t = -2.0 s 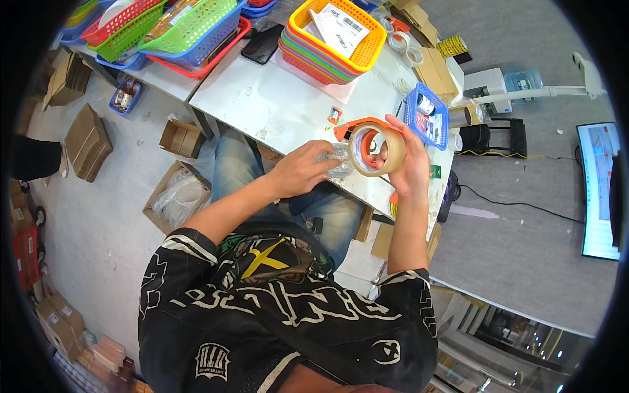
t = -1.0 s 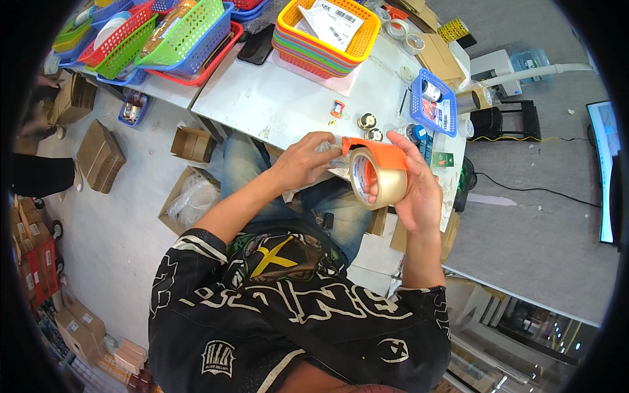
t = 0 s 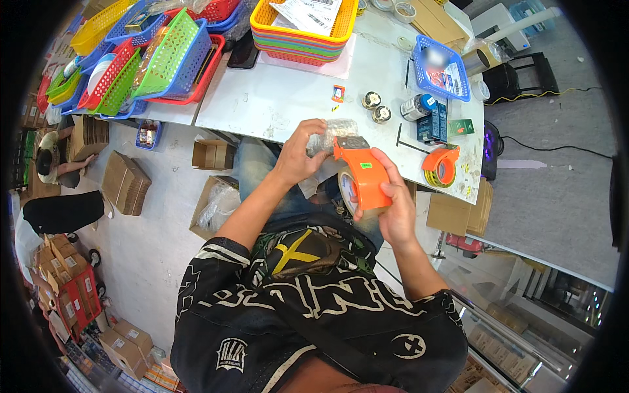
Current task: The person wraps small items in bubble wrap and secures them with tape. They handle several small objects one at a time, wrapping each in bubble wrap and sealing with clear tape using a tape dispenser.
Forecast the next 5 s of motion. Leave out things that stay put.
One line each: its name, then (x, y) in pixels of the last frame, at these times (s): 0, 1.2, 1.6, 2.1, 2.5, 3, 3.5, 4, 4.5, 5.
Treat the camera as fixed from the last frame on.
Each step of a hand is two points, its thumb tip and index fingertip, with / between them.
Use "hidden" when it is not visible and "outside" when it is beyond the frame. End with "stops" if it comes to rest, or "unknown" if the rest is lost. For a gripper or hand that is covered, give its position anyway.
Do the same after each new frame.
orange dispenser with clear tape: (362, 179) (345, 180) (345, 185) (350, 197) (415, 156) (414, 157) (414, 157) (416, 150) stops
bubble-wrapped small box: (333, 136) (329, 126) (325, 125) (313, 127) (302, 125) (309, 119) (355, 90) stops
left hand: (326, 155)/(324, 130) (337, 131)/(340, 111) (340, 121)/(337, 110) (324, 106)/(321, 97) (296, 122)/(283, 96) (289, 108)/(284, 105) (284, 100)/(281, 92) (258, 86)/(254, 79) (277, 89)/(274, 79) (280, 117)/(275, 103)
right hand: (386, 183)/(373, 151) (357, 188)/(353, 160) (361, 192)/(359, 163) (366, 176)/(354, 172) (399, 165)/(420, 140) (389, 167)/(409, 144) (390, 169)/(411, 144) (393, 155)/(415, 137) (361, 136)/(369, 129) (365, 144)/(368, 145)

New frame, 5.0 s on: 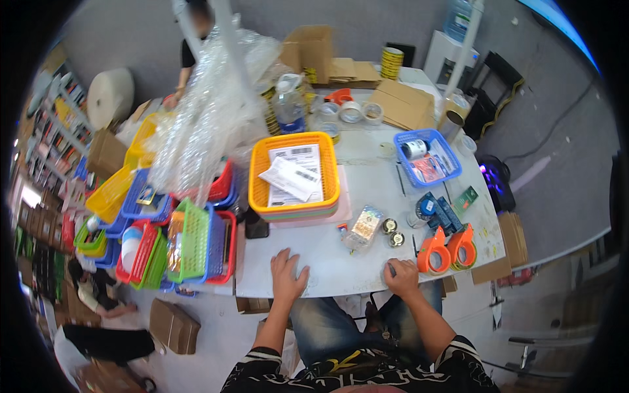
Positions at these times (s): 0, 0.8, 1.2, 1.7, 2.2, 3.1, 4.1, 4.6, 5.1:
left hand: (306, 270)/(297, 259) (284, 257)/(284, 257) (289, 259)/(289, 268) (300, 249)/(302, 259) (295, 255)/(299, 262) (354, 287)/(353, 284) (333, 311)/(327, 316) (316, 307)/(312, 303) (278, 260)/(272, 257)
right hand: (387, 265)/(390, 264) (383, 255)/(387, 249) (388, 258)/(390, 252) (409, 277)/(411, 272) (389, 290)/(409, 277) (374, 315)/(394, 306) (334, 329)/(345, 317) (316, 339)/(313, 320) (337, 317)/(331, 296)

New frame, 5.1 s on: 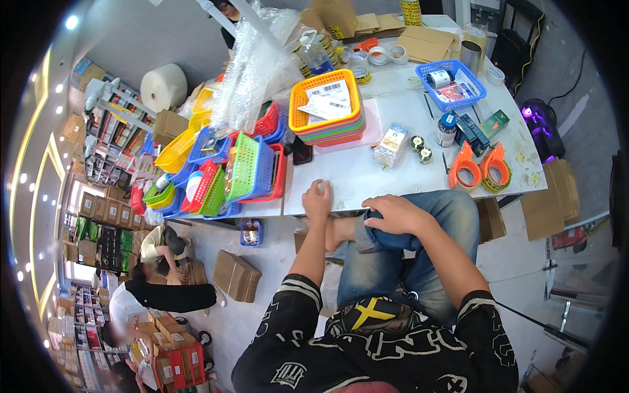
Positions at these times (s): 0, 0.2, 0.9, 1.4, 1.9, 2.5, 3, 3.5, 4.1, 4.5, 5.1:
left hand: (326, 183)/(321, 182) (328, 185)/(323, 182) (324, 184)/(320, 179) (332, 176)/(329, 174) (334, 172)/(334, 168) (334, 171)/(334, 165) (333, 171)/(333, 167) (333, 171)/(332, 165) (331, 177)/(324, 172) (327, 181)/(322, 178) (324, 181)/(320, 180)
right hand: (369, 224)/(366, 206) (368, 221)/(363, 203) (389, 220)/(387, 202) (420, 194)/(418, 185) (425, 176)/(425, 169) (428, 169)/(428, 164) (429, 169)/(429, 163) (428, 170)/(427, 164) (395, 199)/(395, 189) (381, 213)/(381, 201) (383, 219)/(382, 207)

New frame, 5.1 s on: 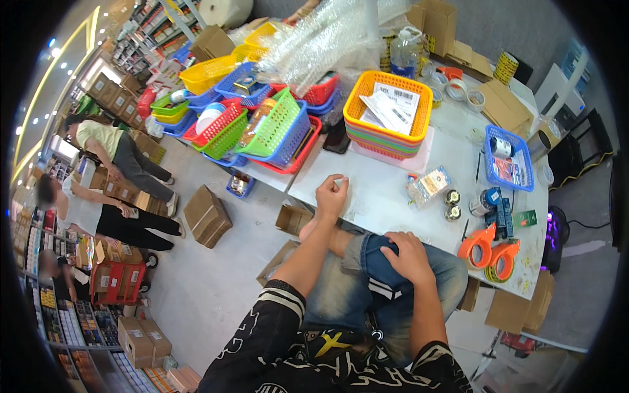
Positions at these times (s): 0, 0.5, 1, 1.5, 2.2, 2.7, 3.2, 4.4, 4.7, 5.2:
bubble-wrapped small box: (429, 186) (429, 186) (429, 186) (429, 186) (429, 186) (429, 186) (424, 185) (447, 170) stops
bubble wrap sheet: hidden (327, 31) (321, 41) (393, 184) (380, 221) (375, 235) (396, 227) (387, 220) (382, 207) (400, 211)
small amber jar with black and gold lid: (451, 197) (451, 197) (451, 197) (451, 197) (451, 197) (451, 197) hidden (466, 188) (472, 186) (423, 196)
small amber jar with black and gold lid: (452, 212) (452, 212) (452, 212) (452, 212) (452, 212) (452, 212) hidden (461, 203) (478, 208) (435, 215)
left hand: (345, 179)/(341, 175) (303, 55)/(296, 55) (285, 129)/(280, 132) (402, 274)/(401, 260) (355, 208)/(365, 201) (339, 211)/(345, 204) (352, 221)/(355, 220) (367, 215)/(362, 213) (409, 225)/(413, 198) (413, 223)/(413, 185)
right hand: (385, 249)/(388, 237) (385, 248)/(390, 235) (385, 248)/(390, 235) (400, 235)/(411, 206) (406, 243)/(402, 236) (435, 289)/(435, 260) (442, 193)/(434, 166) (456, 188)/(468, 184) (479, 183)/(474, 184) (437, 185)/(414, 199)

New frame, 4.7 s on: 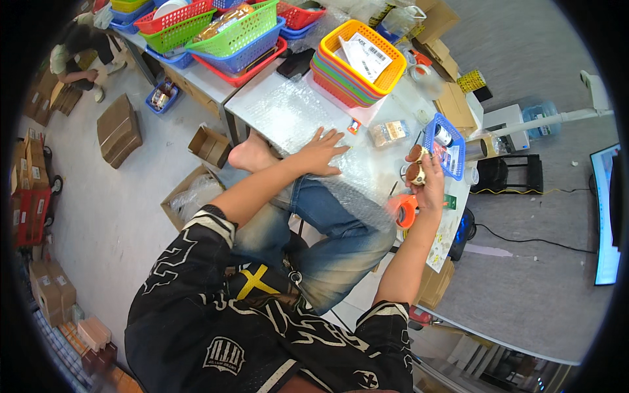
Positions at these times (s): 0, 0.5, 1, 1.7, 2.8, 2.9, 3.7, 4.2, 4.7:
bubble wrap sheet: (314, 147) (343, 152) (343, 152) (343, 152) (343, 152) (343, 152) (346, 157) stops
small amber jar with black and gold lid: (418, 154) (370, 146) (329, 127) (288, 117) stops
small amber jar with black and gold lid: (416, 175) (373, 168) (365, 167) (323, 110) (323, 107) (306, 112) (295, 105) stops
left hand: (339, 172)/(350, 148) (357, 167)/(367, 131) (332, 133)/(334, 125) (296, 123)/(286, 108) (303, 122)/(293, 109) (293, 125)/(283, 112) (279, 111)/(275, 103) (286, 99)/(276, 95) (284, 98)/(285, 95)
right hand: (427, 153)/(420, 153) (386, 140)/(359, 146) (380, 143)/(361, 147) (307, 114)/(329, 103) (324, 111)/(333, 102) (306, 114)/(316, 103) (287, 119)/(304, 97) (282, 125)/(305, 100) (281, 124)/(305, 97)

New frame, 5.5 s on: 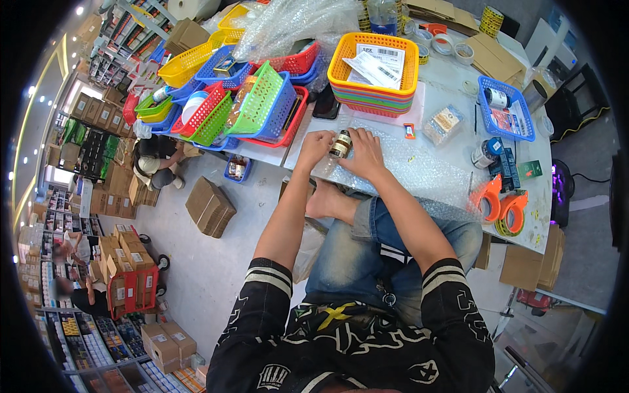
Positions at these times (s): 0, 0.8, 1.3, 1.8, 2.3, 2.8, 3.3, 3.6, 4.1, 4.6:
bubble wrap sheet: (405, 172) (416, 172) (416, 172) (418, 173) (419, 177) (422, 181) (419, 182) (423, 179) (407, 178) (410, 178)
small amber jar with black and gold lid: (339, 149) (353, 145) (356, 153) (363, 150) (368, 159) (371, 155) (362, 155) (367, 149) (377, 156) (376, 155)
small amber jar with black and gold lid: (344, 139) (357, 138) (359, 141) (366, 143) (372, 147) (376, 148) (368, 146) (371, 141) (383, 145) (382, 144)
left hand: (334, 136)/(337, 137) (359, 150)/(353, 133) (353, 147)/(350, 137) (367, 151)/(359, 138) (370, 151)/(364, 142) (372, 157)/(363, 145) (369, 156)/(361, 143) (372, 157)/(360, 139) (381, 163)/(366, 144) (383, 163)/(369, 143)
right hand: (342, 160)/(352, 129) (364, 141)/(363, 141) (367, 139)/(365, 144) (372, 141)/(371, 148) (377, 149)/(378, 154) (374, 155)/(376, 158) (374, 160)/(381, 155) (374, 160)/(376, 152) (437, 154)/(451, 139) (434, 177)/(452, 167)

